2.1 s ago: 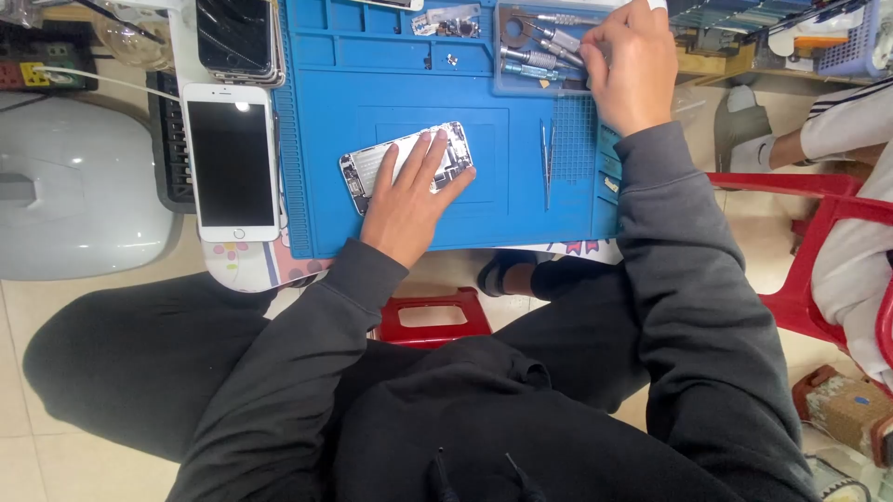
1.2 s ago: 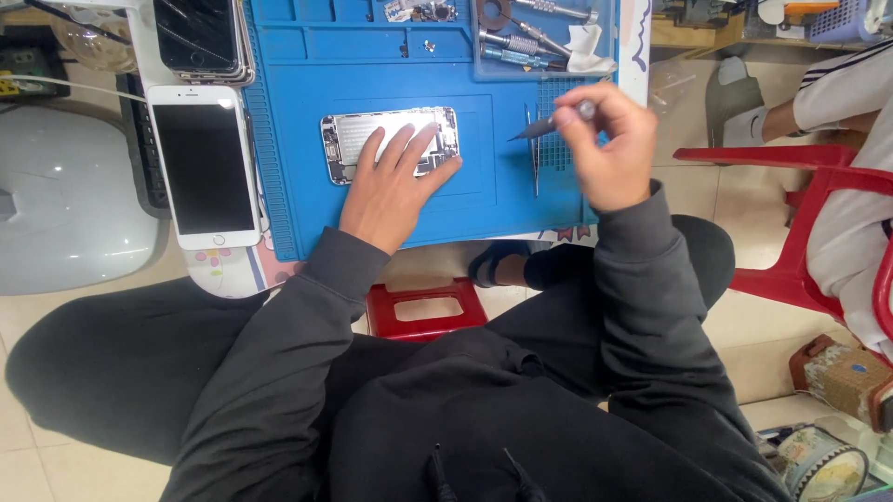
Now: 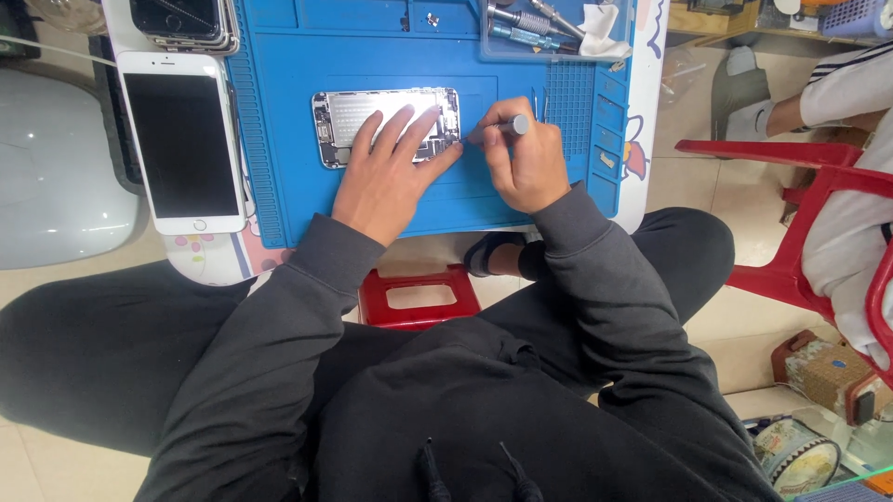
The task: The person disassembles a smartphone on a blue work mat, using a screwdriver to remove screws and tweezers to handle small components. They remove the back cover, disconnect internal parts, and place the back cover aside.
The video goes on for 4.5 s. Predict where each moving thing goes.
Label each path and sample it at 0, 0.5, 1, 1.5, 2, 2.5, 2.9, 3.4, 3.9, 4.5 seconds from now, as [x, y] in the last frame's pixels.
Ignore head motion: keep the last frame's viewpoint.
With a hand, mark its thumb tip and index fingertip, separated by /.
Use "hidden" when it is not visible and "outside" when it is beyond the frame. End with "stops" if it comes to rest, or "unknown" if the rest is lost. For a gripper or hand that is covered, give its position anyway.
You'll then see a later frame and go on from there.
silver precision screwdriver: [500, 128] [497, 128] [491, 133] [470, 134] hidden hidden hidden hidden hidden hidden
right hand: [489, 129]/[485, 125] [488, 130]/[484, 124] [471, 130]/[488, 127] [489, 110]/[475, 119] [457, 118]/[450, 117] [477, 108]/[451, 106] [476, 99]/[457, 103] [455, 107]/[455, 109] [472, 107]/[459, 96] [468, 106]/[454, 103]

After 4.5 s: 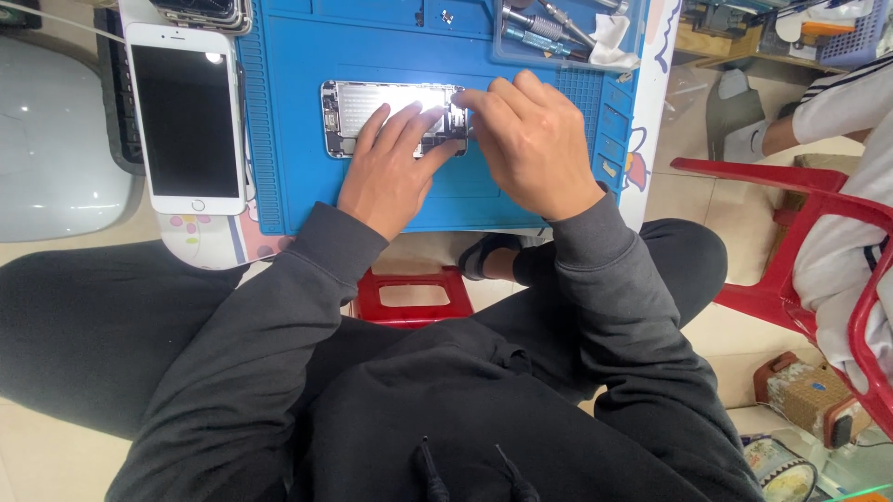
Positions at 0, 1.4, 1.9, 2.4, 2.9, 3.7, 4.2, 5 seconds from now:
opened smartphone chassis: [395, 120] [395, 120] [395, 120] [395, 120] [395, 120] [398, 117] [405, 124] [424, 167]
silver precision screwdriver: hidden [557, 133] [591, 89] [598, 11] [571, 18] stops
curved metal tweezers: [546, 140] [546, 140] [546, 140] [546, 140] [546, 140] [546, 140] [544, 135] [548, 105]
left hand: [423, 168]/[458, 145] [418, 163]/[457, 142] [411, 160]/[457, 144] [412, 163]/[458, 144] [424, 159]/[456, 142] [430, 156]/[434, 104] [419, 158]/[408, 88] [409, 174]/[393, 128]
right hand: [478, 103]/[464, 99] [525, 116]/[536, 82] [617, 67]/[598, 76] [623, 14]/[613, 8] [591, 30]/[587, 24] [586, 65]/[580, 60] [539, 157]/[533, 154] [528, 100]/[529, 98]

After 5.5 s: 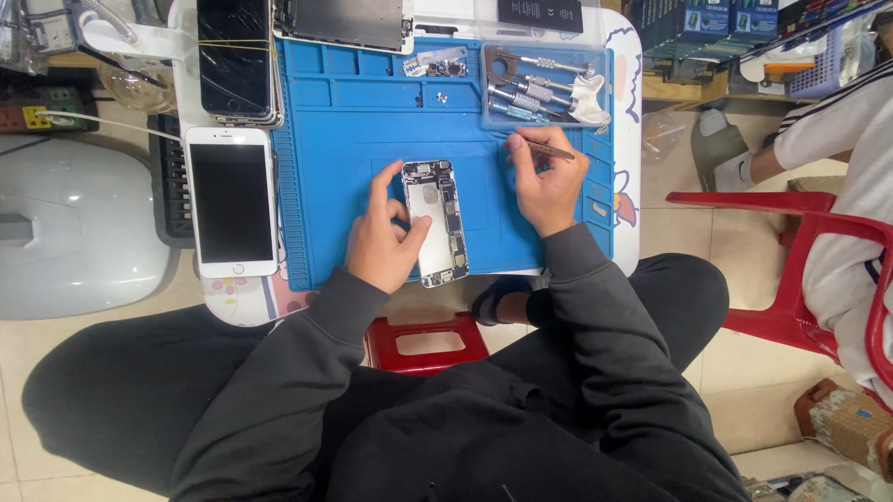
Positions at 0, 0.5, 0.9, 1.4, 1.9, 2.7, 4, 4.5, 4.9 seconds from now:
curved metal tweezers: [537, 146] [506, 132] [504, 134] [501, 136] [510, 160] [527, 166] [544, 232] [537, 235] [534, 235]
left hand: [421, 224]/[397, 166] [427, 212]/[415, 169] [430, 209]/[418, 172] [436, 210]/[423, 173] [432, 179]/[432, 155] [445, 182]/[442, 184] [468, 198]/[468, 198] stops
right hand: [515, 134]/[515, 134] [489, 119]/[487, 117] [485, 121]/[481, 119] [484, 123]/[481, 120] [488, 153]/[476, 159] [512, 159]/[499, 169] [512, 216]/[508, 223] [504, 218]/[498, 229] [506, 217]/[497, 229]

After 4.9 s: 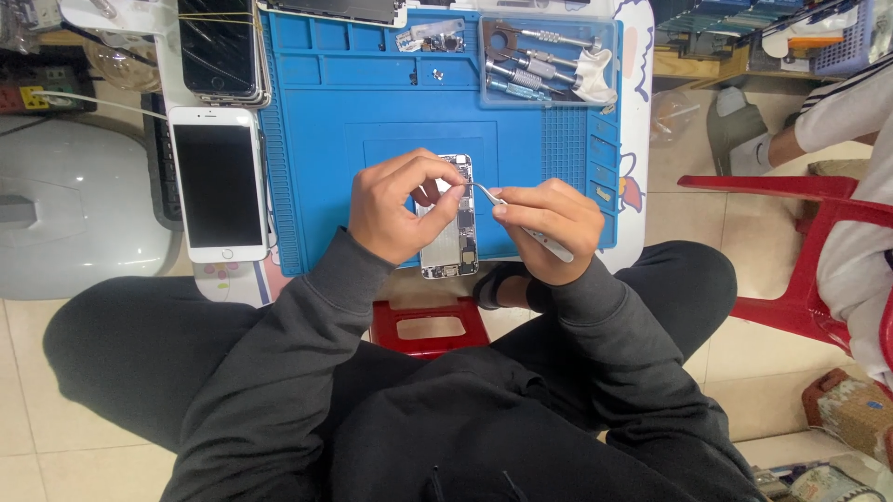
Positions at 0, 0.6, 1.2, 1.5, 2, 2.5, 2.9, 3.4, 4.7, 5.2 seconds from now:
curved metal tweezers: [526, 223] [524, 223] [535, 204] [538, 168] [520, 169] stops
left hand: [459, 185]/[461, 185] [458, 184]/[460, 185] [457, 174]/[454, 154] [460, 194]/[457, 168] stops
right hand: [498, 203]/[488, 216] [494, 202]/[487, 214] [502, 187]/[500, 192] [514, 163]/[513, 162] [496, 164]/[494, 161] stops

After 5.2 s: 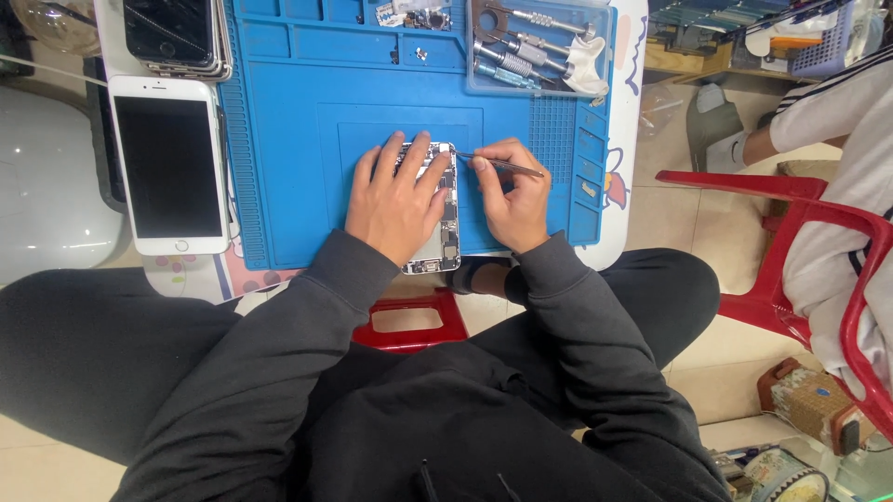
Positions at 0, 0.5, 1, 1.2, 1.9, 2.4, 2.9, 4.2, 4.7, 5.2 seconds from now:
silver precision screwdriver: [533, 53] [533, 53] [533, 53] [533, 53] [533, 53] [540, 50] [514, 151] [486, 132] [485, 132] [478, 128]
right hand: [479, 153]/[475, 156] [477, 156]/[475, 157] [501, 141]/[495, 139] [513, 150]/[498, 154] [561, 60]/[552, 52] [559, 59]/[566, 55] [500, 145]/[507, 148] [475, 131]/[473, 133] [473, 132]/[471, 133] [453, 128]/[465, 124]

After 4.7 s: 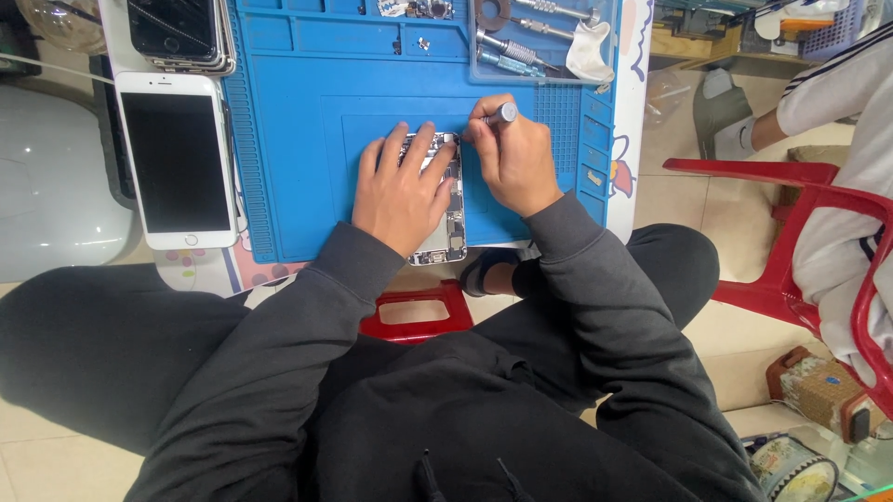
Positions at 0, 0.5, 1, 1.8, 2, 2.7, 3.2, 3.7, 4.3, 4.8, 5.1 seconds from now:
silver precision screwdriver: [490, 120] [483, 116] hidden hidden hidden hidden hidden [475, 130] [570, 22] [541, 39] [535, 43]
right hand: [478, 121]/[476, 122] [458, 116]/[469, 112] [478, 106]/[463, 104] [469, 105]/[458, 98] [465, 110]/[466, 97] [463, 104]/[462, 89] [475, 107]/[456, 97] [484, 98]/[475, 90] [602, 17]/[590, 12] [562, 47]/[556, 39] [558, 57]/[550, 48]

